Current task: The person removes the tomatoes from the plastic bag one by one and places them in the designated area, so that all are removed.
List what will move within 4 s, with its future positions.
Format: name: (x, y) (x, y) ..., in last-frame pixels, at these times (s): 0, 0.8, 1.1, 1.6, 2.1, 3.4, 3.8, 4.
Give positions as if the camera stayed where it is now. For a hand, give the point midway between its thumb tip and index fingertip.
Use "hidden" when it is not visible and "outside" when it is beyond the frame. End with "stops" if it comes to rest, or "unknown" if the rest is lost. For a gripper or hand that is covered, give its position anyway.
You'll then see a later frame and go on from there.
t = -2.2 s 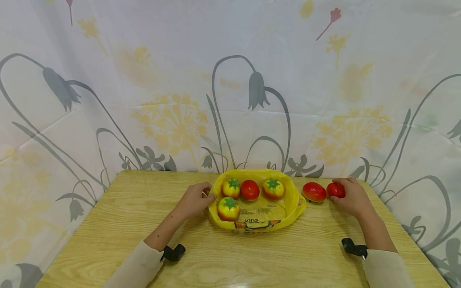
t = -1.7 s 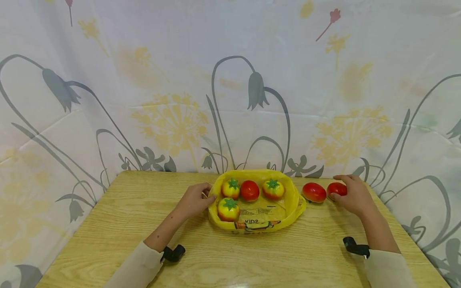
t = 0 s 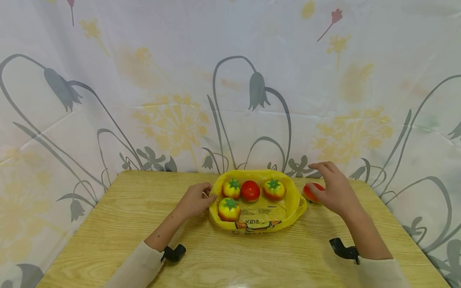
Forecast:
right hand: (309, 176) (288, 183) (279, 188) (265, 193) (256, 197) (234, 204) (227, 206) (225, 208)

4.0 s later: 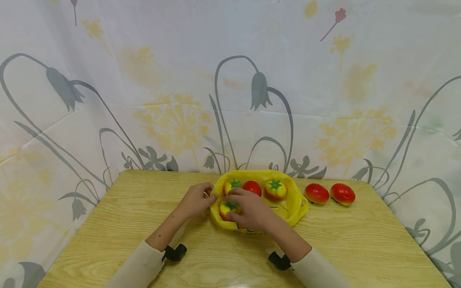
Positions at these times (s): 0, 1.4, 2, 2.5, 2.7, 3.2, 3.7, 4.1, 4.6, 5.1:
yellow-red toy tomato with green stem: (230, 210) (233, 208) (240, 206) (247, 201) (250, 198) (262, 188) (275, 182) (288, 184) (309, 184) (329, 187)
right hand: (227, 208) (230, 209) (237, 206) (243, 202) (246, 200) (258, 189) (271, 182) (284, 184) (305, 183) (324, 185)

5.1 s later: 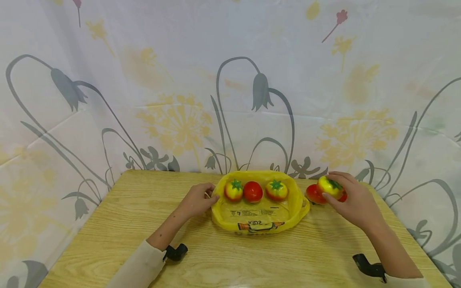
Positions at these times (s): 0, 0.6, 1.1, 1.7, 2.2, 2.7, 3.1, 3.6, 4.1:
yellow-red toy tomato with green stem: (330, 188) (343, 185) (349, 184) (355, 184) (361, 185) (366, 186) (368, 188) (368, 194) (369, 197)
right hand: (325, 185) (340, 183) (346, 181) (351, 181) (358, 182) (363, 182) (366, 184) (365, 189) (366, 193)

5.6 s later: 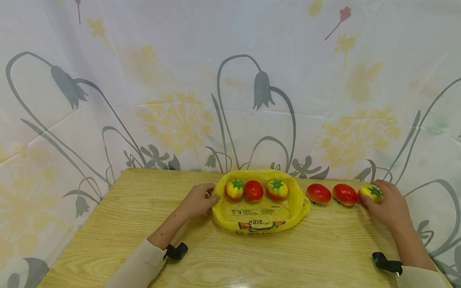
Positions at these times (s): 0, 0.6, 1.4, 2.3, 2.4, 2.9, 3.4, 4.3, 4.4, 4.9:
right hand: (368, 188) (355, 181) (335, 180) (310, 185) (306, 186) (292, 189) (282, 187) (271, 188) stops

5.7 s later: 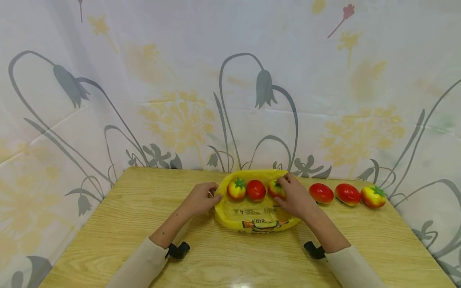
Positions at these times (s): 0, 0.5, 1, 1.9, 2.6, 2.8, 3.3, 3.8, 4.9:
yellow-red toy tomato with green stem: (278, 189) (277, 189) (278, 189) (279, 188) (286, 189) (290, 190) (302, 192) (311, 194) (322, 198)
right hand: (277, 191) (277, 193) (277, 191) (277, 188) (284, 190) (287, 190) (300, 191) (308, 193) (320, 197)

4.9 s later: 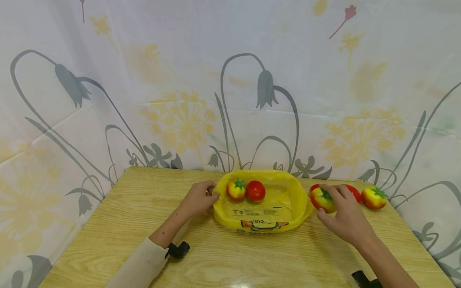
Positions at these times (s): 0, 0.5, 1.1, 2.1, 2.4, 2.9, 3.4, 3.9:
yellow-red toy tomato with green stem: (323, 199) (325, 203) (325, 209) stops
right hand: (320, 197) (322, 202) (322, 208) (321, 212) (322, 212) (322, 212) (322, 209) (317, 199)

